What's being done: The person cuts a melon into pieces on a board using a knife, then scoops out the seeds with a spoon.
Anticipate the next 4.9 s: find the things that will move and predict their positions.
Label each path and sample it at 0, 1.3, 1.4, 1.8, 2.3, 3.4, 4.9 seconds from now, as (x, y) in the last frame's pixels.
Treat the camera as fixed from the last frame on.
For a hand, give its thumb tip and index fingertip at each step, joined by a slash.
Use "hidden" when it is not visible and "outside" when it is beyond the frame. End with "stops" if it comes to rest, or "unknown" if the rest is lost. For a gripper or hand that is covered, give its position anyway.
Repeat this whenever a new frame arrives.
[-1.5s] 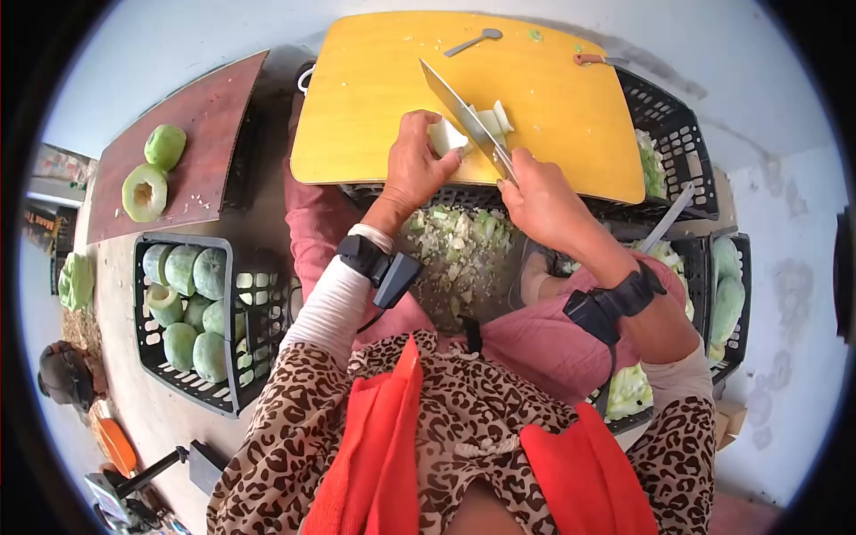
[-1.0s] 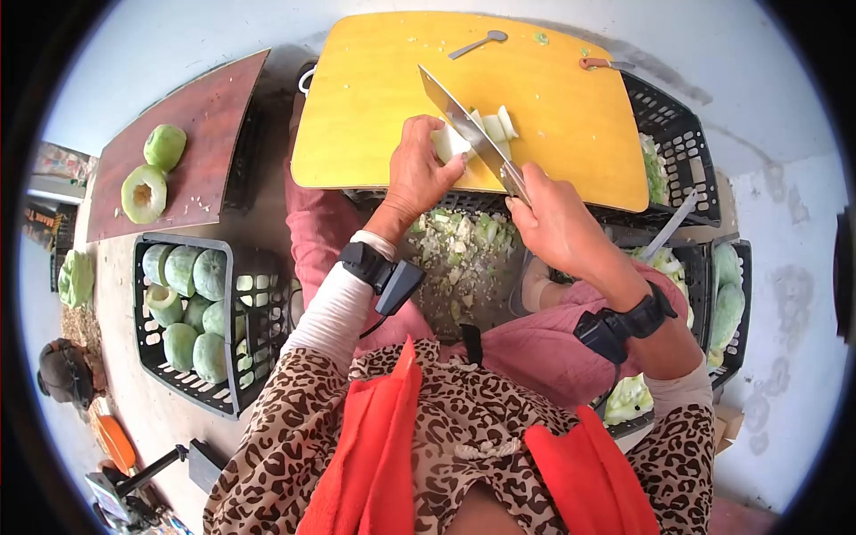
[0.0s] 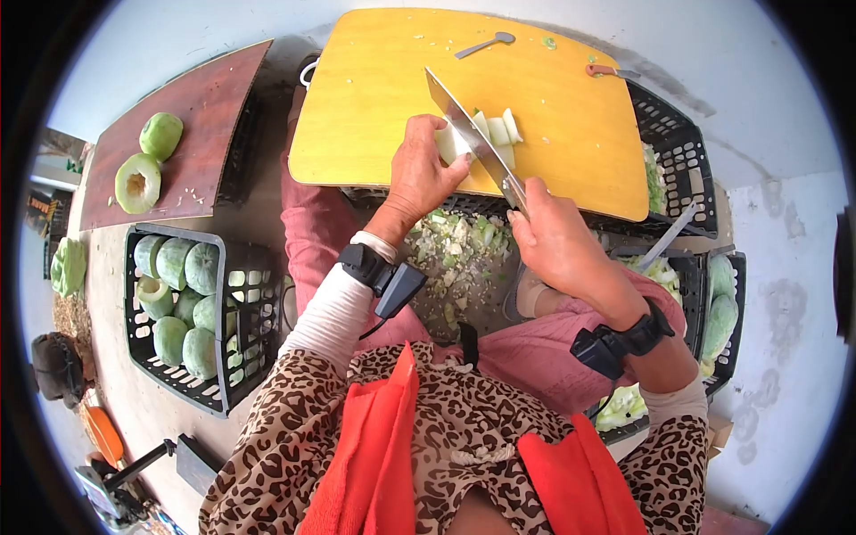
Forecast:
right hand: (516, 218)/(532, 208) (517, 192)/(533, 184) (515, 202)/(531, 194) (511, 212)/(527, 205) (501, 194)/(515, 187) (513, 214)/(529, 205) (503, 192)/(521, 186)

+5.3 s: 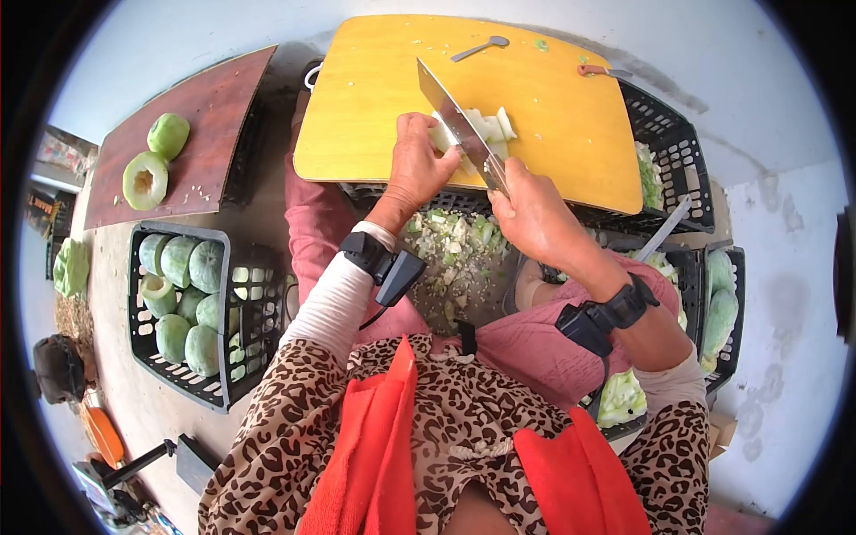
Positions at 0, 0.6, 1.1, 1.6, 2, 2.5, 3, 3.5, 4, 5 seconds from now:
steel cleaver with black handle: (467, 134) (458, 133) (446, 121) (471, 113) (467, 130) (458, 128) (453, 123) (440, 116) (459, 106) (465, 128)
left hand: (458, 149)/(436, 126) (455, 150)/(435, 125) (453, 151)/(434, 124) (453, 150)/(434, 126) (457, 146)/(433, 125) (454, 149)/(435, 124) (452, 149)/(432, 123) (448, 146)/(428, 120) (450, 149)/(430, 122) (437, 140)/(426, 121)
right hand: (498, 194)/(513, 188) (489, 195)/(505, 186) (471, 171)/(482, 163) (485, 159)/(499, 155) (491, 183)/(506, 176) (485, 188)/(501, 178) (480, 176)/(496, 169) (468, 167)/(479, 159) (470, 146)/(485, 144) (483, 177)/(497, 174)

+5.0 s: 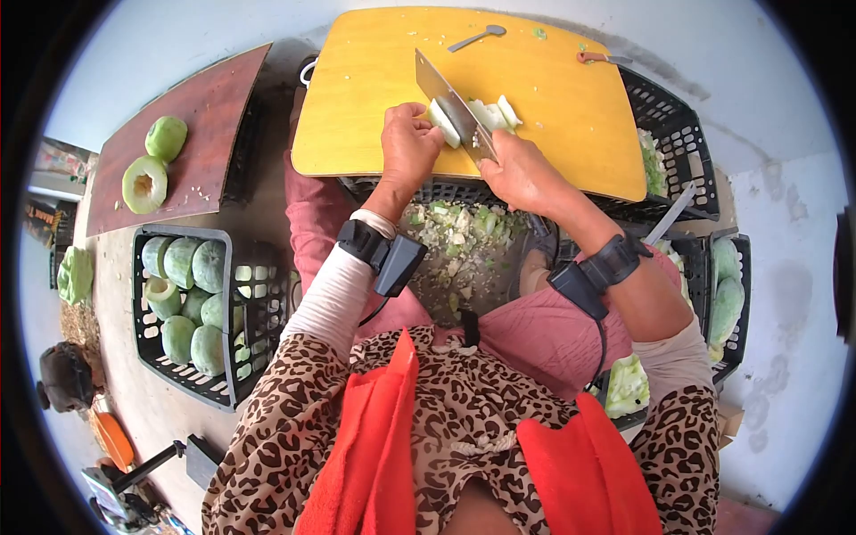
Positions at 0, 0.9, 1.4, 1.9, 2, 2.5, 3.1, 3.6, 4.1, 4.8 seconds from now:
right hand: (483, 166)/(497, 163) (484, 164)/(495, 170) (497, 168)/(513, 164) (489, 180)/(503, 172) (488, 180)/(503, 170) (495, 181)/(512, 173) (495, 184)/(507, 175) (499, 189)/(512, 183) (496, 184)/(507, 174) (479, 174)/(491, 164)

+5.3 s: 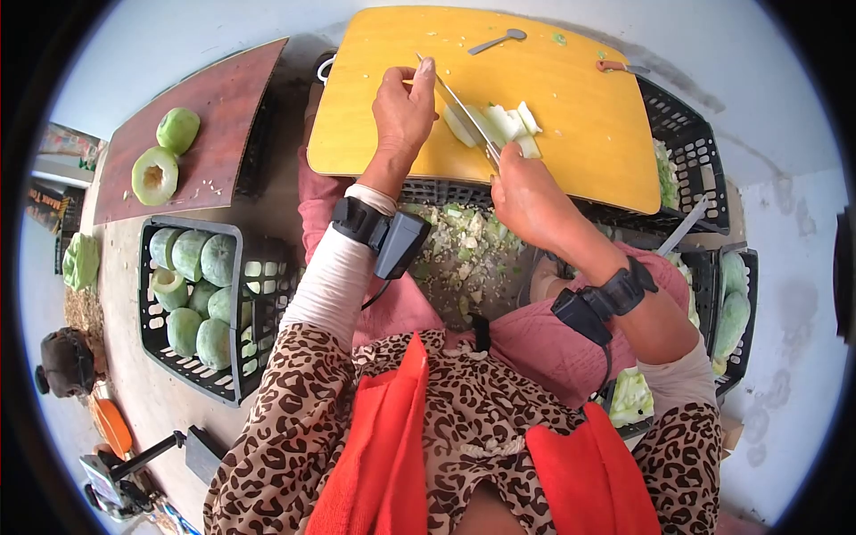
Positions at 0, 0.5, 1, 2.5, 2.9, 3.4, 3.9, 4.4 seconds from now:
steel cleaver with black handle: (471, 122) (473, 126) (485, 115) (534, 91) (494, 131) (493, 135) (494, 134) (487, 135)
left hand: (432, 65)/(416, 79) (437, 60)/(420, 61) (461, 48)/(438, 53) (471, 156)/(451, 111) stops
right hand: (501, 182)/(512, 174) (496, 182)/(506, 172) (502, 162)/(516, 154) (547, 148)/(554, 149) (522, 185)/(535, 177) (519, 191)/(534, 184) stops

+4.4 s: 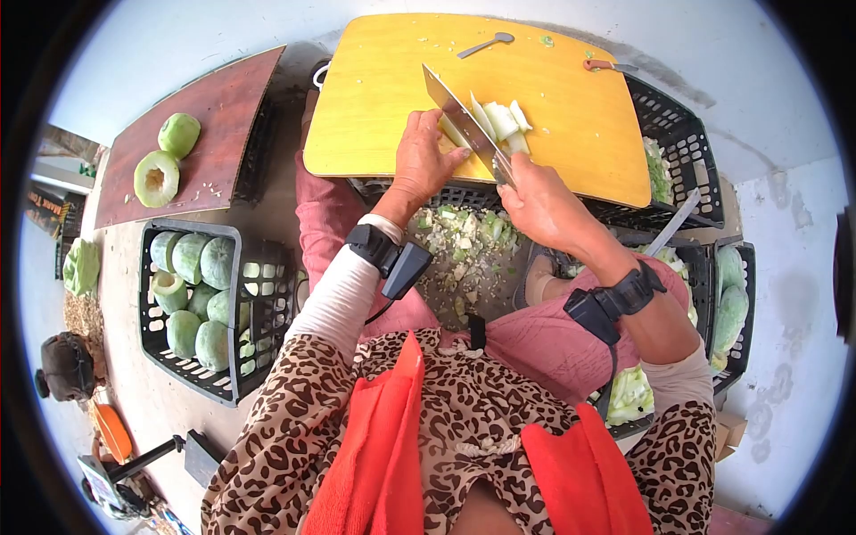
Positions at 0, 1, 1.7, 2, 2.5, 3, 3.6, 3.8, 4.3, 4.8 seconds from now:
steel cleaver with black handle: (472, 131) (468, 130) (461, 124) (454, 110) (500, 94) (508, 87) (505, 98) (531, 88) (574, 94) (567, 138)
left hand: (463, 152)/(442, 115) (465, 151)/(441, 115) (463, 153)/(441, 116) (466, 153)/(446, 114) (451, 132)/(443, 110) (430, 67)/(490, 79) (447, 83)/(492, 92) (448, 87)/(489, 100) (489, 67)/(498, 72) (511, 179)/(479, 112)
right hand: (506, 189)/(519, 180) (502, 181)/(516, 175) (491, 170)/(503, 163) (477, 156)/(492, 150) (513, 139)/(523, 136) (526, 114)/(523, 128) (530, 125)/(535, 139) (553, 116)/(554, 128) (579, 124)/(584, 132) (574, 177)/(583, 183)

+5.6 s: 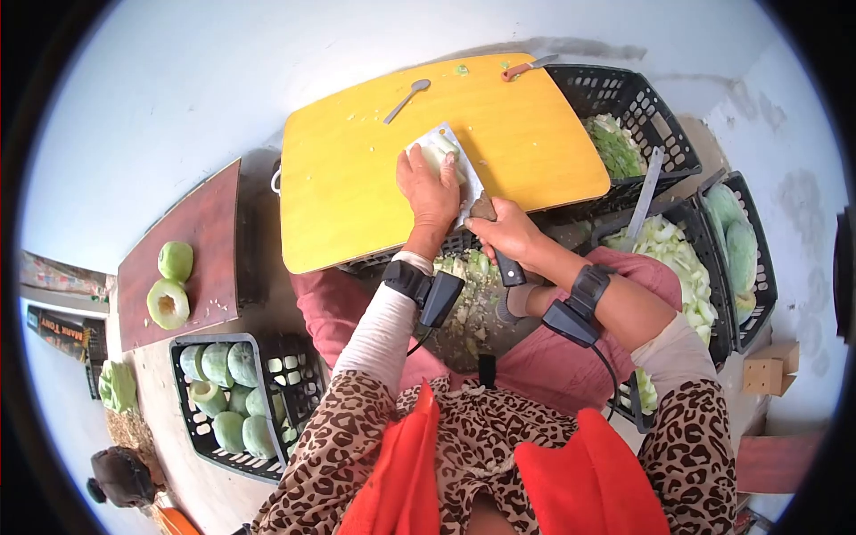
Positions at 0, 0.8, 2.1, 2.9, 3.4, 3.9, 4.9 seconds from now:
steel cleaver with black handle: (467, 190) (659, 206) (724, 245) (463, 218) (447, 228) stops
bunch of pale melon slices: (443, 156) (672, 147) hidden hidden hidden hidden hidden
left hand: (450, 159)/(414, 145) (674, 155)/(658, 103) (426, 201)/(427, 198) (345, 276)/(347, 271) (338, 284)/(338, 278) (243, 330)/(239, 326) (170, 305)/(166, 303)
right hand: (468, 222)/(474, 219) (652, 218)/(645, 223) (721, 281)/(715, 283) (479, 251)/(484, 255) (466, 268)/(472, 268) (478, 250)/(473, 259) (469, 260)/(468, 264)

